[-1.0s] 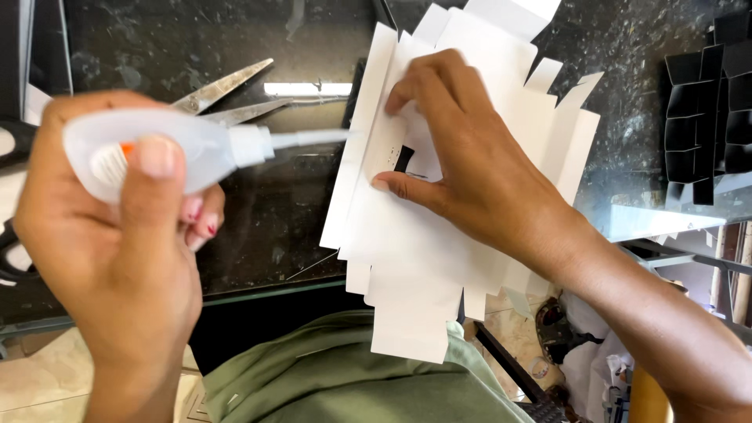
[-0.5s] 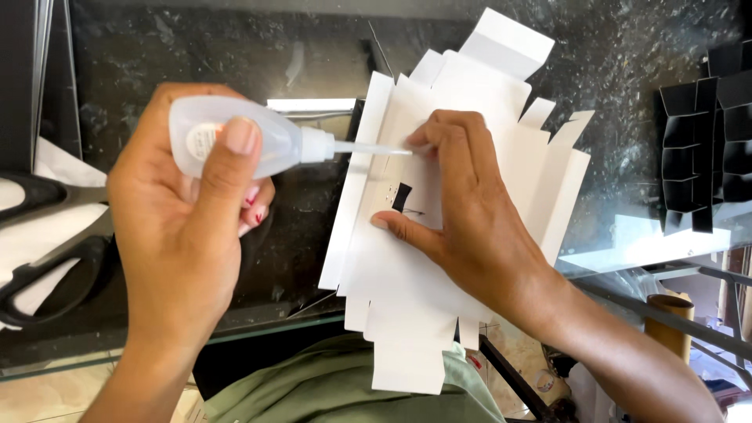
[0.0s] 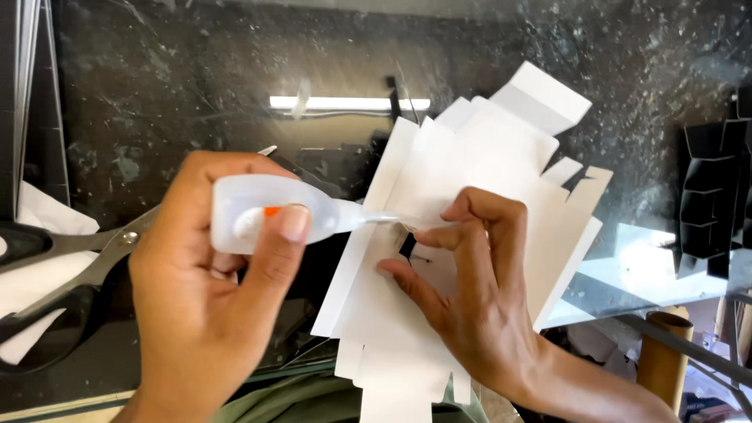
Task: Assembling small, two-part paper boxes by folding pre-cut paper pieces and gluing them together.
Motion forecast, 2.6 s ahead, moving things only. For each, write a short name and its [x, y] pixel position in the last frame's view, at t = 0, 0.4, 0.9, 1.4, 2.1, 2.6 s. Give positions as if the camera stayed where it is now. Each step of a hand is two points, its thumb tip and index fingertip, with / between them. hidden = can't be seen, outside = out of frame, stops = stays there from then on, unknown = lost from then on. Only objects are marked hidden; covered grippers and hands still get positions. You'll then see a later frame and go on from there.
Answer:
translucent plastic glue bottle: [286, 214] [324, 218] [338, 229] [346, 234] [169, 161] outside
white pre-cut paper box blank: [452, 247] [465, 242] [467, 244] [467, 242] [451, 250] [451, 250]
left hand: [302, 215]/[291, 199] [357, 226]/[335, 202] [368, 228]/[348, 202] [381, 230]/[359, 201] [189, 198]/[187, 165] [171, 20]/outside
right hand: [386, 263]/[432, 237] [391, 264]/[430, 246] [390, 262]/[426, 243] [395, 261]/[427, 240] [382, 275]/[402, 216] [399, 287]/[406, 232]

